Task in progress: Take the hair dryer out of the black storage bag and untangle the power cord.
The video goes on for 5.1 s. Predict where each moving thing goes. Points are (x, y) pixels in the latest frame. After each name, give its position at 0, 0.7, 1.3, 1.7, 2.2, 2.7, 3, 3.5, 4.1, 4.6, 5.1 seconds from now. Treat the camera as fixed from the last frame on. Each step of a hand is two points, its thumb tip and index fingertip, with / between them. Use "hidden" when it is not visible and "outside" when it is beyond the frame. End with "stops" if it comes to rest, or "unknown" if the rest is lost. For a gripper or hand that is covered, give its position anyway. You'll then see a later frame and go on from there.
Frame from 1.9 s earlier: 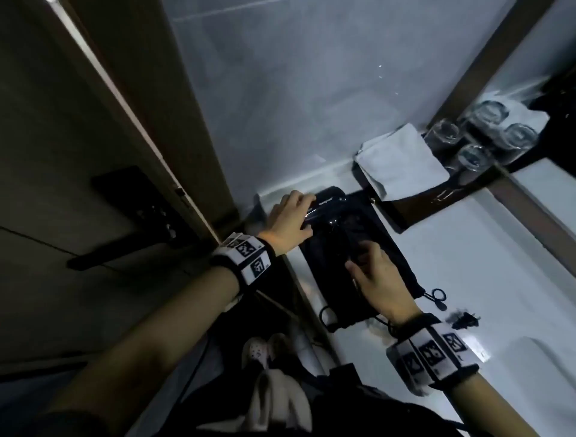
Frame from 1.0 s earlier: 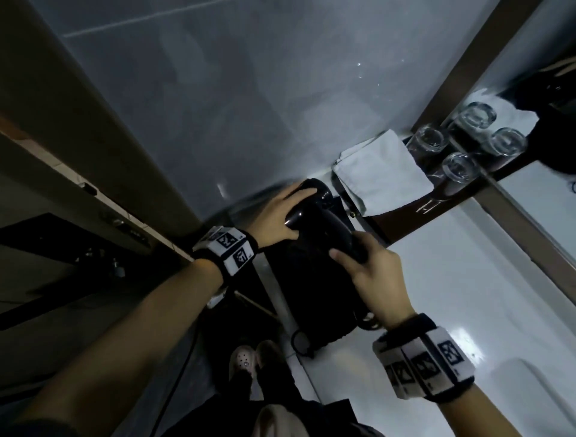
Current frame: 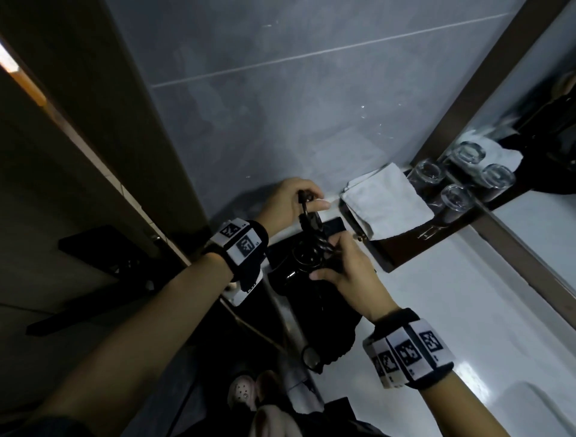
black hair dryer: (306, 254) (264, 297) (247, 328) (250, 313) (279, 282) (281, 276) (273, 290) (265, 301) stops
black power cord with plug: (315, 230) (252, 212) (244, 231) (251, 233) (279, 213) (296, 189) (292, 205) (286, 207) (283, 214) (280, 216) (280, 210)
left hand: (327, 206)/(324, 197) (246, 215)/(264, 215) (260, 253)/(266, 223) (278, 254)/(282, 240) (285, 232)/(266, 217) (295, 196)/(294, 178) (294, 220)/(310, 199) (286, 218)/(291, 221) (258, 212)/(273, 192) (274, 207)/(278, 201) (284, 227)/(270, 196)
right hand: (310, 272)/(328, 248) (281, 244)/(293, 215) (273, 262)/(274, 260) (296, 249)/(294, 249) (310, 238)/(317, 217) (301, 217)/(321, 203) (293, 231)/(312, 217) (300, 230)/(319, 223) (300, 236)/(303, 229) (290, 261)/(288, 221) (298, 226)/(303, 217)

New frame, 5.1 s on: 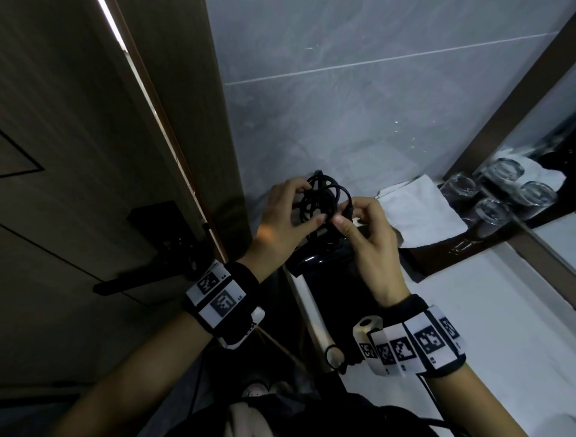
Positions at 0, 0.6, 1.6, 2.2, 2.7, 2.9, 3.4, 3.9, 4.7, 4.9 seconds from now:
black power cord with plug: (322, 198) (312, 204) (325, 208) (332, 201) (332, 204) (324, 211) (326, 201) stops
left hand: (322, 218)/(311, 189) (310, 211)/(297, 187) (309, 221)/(322, 193) (326, 219)/(319, 197) (316, 219)/(318, 209) (305, 200)/(308, 195) (323, 225)/(316, 222) (316, 221)/(316, 211) (320, 227)/(319, 218) (318, 222)/(316, 215)
right hand: (336, 215)/(341, 209) (363, 207)/(359, 208) (315, 228)/(335, 206) (351, 208)/(379, 180) (339, 219)/(354, 175) (335, 224)/(343, 180) (341, 215)/(352, 173) (336, 214)/(355, 187) (341, 203)/(357, 190) (328, 210)/(348, 189)

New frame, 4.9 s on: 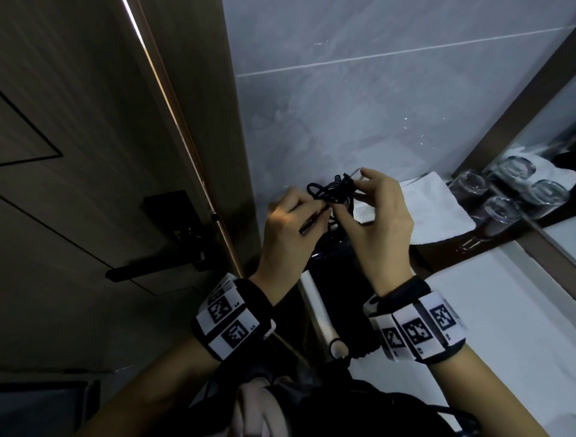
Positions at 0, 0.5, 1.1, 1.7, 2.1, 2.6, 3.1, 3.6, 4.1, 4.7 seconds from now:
black hair dryer: (333, 243) (333, 243) (333, 243) (333, 243) (333, 243) (333, 243) (333, 243) (333, 243) (324, 233) (326, 234)
black power cord with plug: (334, 194) (325, 192) (335, 192) (328, 189) (330, 194) (338, 199) (326, 198) (328, 196) (316, 195) (318, 195)
left hand: (326, 214)/(324, 206) (326, 218)/(322, 195) (335, 213)/(333, 200) (333, 218)/(330, 203) (340, 217)/(335, 212) (306, 200)/(318, 207) (303, 229)/(299, 227) (315, 222)/(313, 222) (299, 208)/(300, 215) (330, 229)/(322, 222)
right hand: (336, 202)/(357, 182) (334, 207)/(341, 201) (351, 194)/(352, 185) (335, 182)/(348, 189) (347, 184)/(355, 193) (376, 197)/(373, 198) (367, 190)/(376, 189) (334, 224)/(359, 202) (320, 247)/(330, 210) (328, 233)/(328, 195)

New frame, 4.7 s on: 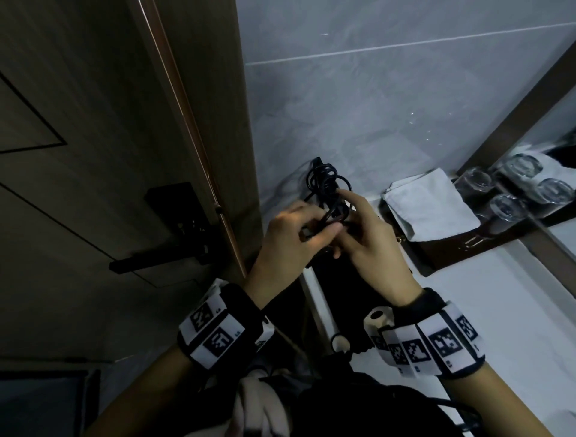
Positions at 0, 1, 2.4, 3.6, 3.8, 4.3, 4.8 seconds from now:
black power cord with plug: (326, 189) (312, 196) (315, 190) (325, 198) (320, 196) (322, 188) (334, 185)
left hand: (337, 224)/(329, 217) (285, 212)/(285, 219) (322, 225)/(329, 230) (345, 289)/(346, 282) (335, 279)/(342, 269) (317, 236)/(325, 225) (335, 196)/(333, 207)
right hand: (334, 228)/(335, 190) (372, 203)/(347, 207) (369, 221)/(355, 240) (367, 195)/(345, 205) (358, 200)/(346, 211) (370, 204)/(359, 224) (377, 226)/(400, 195)

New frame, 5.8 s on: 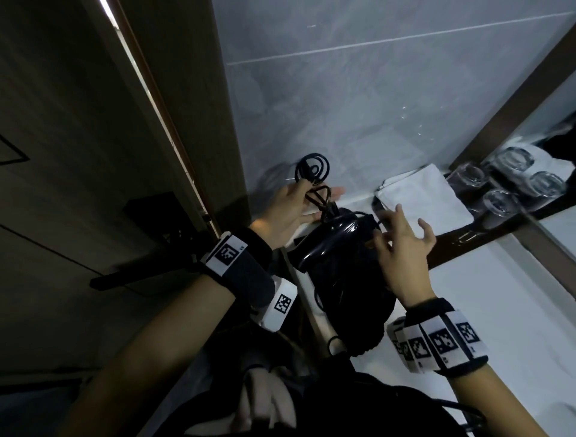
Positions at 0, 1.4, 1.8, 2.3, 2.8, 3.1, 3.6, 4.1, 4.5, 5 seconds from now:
black hair dryer: (331, 232) (329, 247) (330, 245) (333, 251) stops
black power cord with plug: (315, 182) (333, 195) (319, 188) (336, 203) (338, 196) (335, 196) (336, 209) (337, 202) (329, 197) (327, 196)
left hand: (313, 183)/(332, 190) (329, 200)/(339, 200) (328, 192)/(330, 193) (337, 236)/(340, 211) (316, 223)/(316, 204) (304, 224)/(307, 218) (319, 226)/(332, 216) (318, 213)/(328, 208) (310, 212)/(316, 221) (325, 216)/(314, 218)
right hand: (379, 232)/(377, 217) (339, 247)/(335, 256) (338, 249)/(331, 264) (346, 233)/(342, 218) (402, 185)/(387, 200) (429, 171)/(412, 195) (358, 238)/(360, 223) (327, 227)/(335, 245) (395, 185)/(380, 207) (347, 203)/(334, 213)

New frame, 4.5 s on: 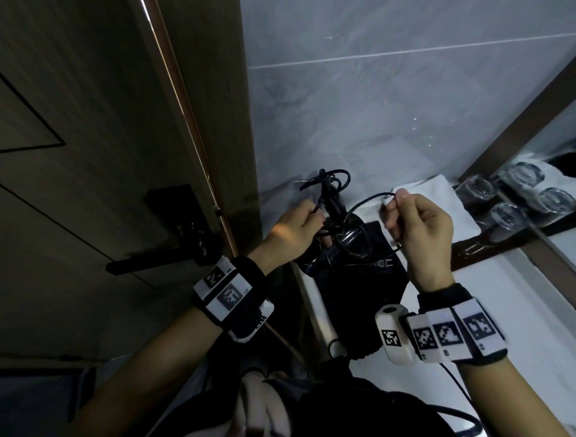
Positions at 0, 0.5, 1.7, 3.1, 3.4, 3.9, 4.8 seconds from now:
black power cord with plug: (337, 198) (335, 197) (325, 196) (335, 197) (338, 194) (327, 194) (345, 193)
left hand: (318, 213)/(323, 222) (333, 217)/(322, 218) (319, 226)/(307, 209) (326, 229)/(319, 218) (315, 215)/(319, 200) (326, 224)/(320, 201) (306, 213)/(312, 200)
right hand: (402, 189)/(387, 209) (354, 205)/(342, 214) (362, 262)/(352, 253) (387, 201)/(381, 207) (420, 189)/(427, 195) (384, 238)/(366, 235) (436, 174)/(431, 179)

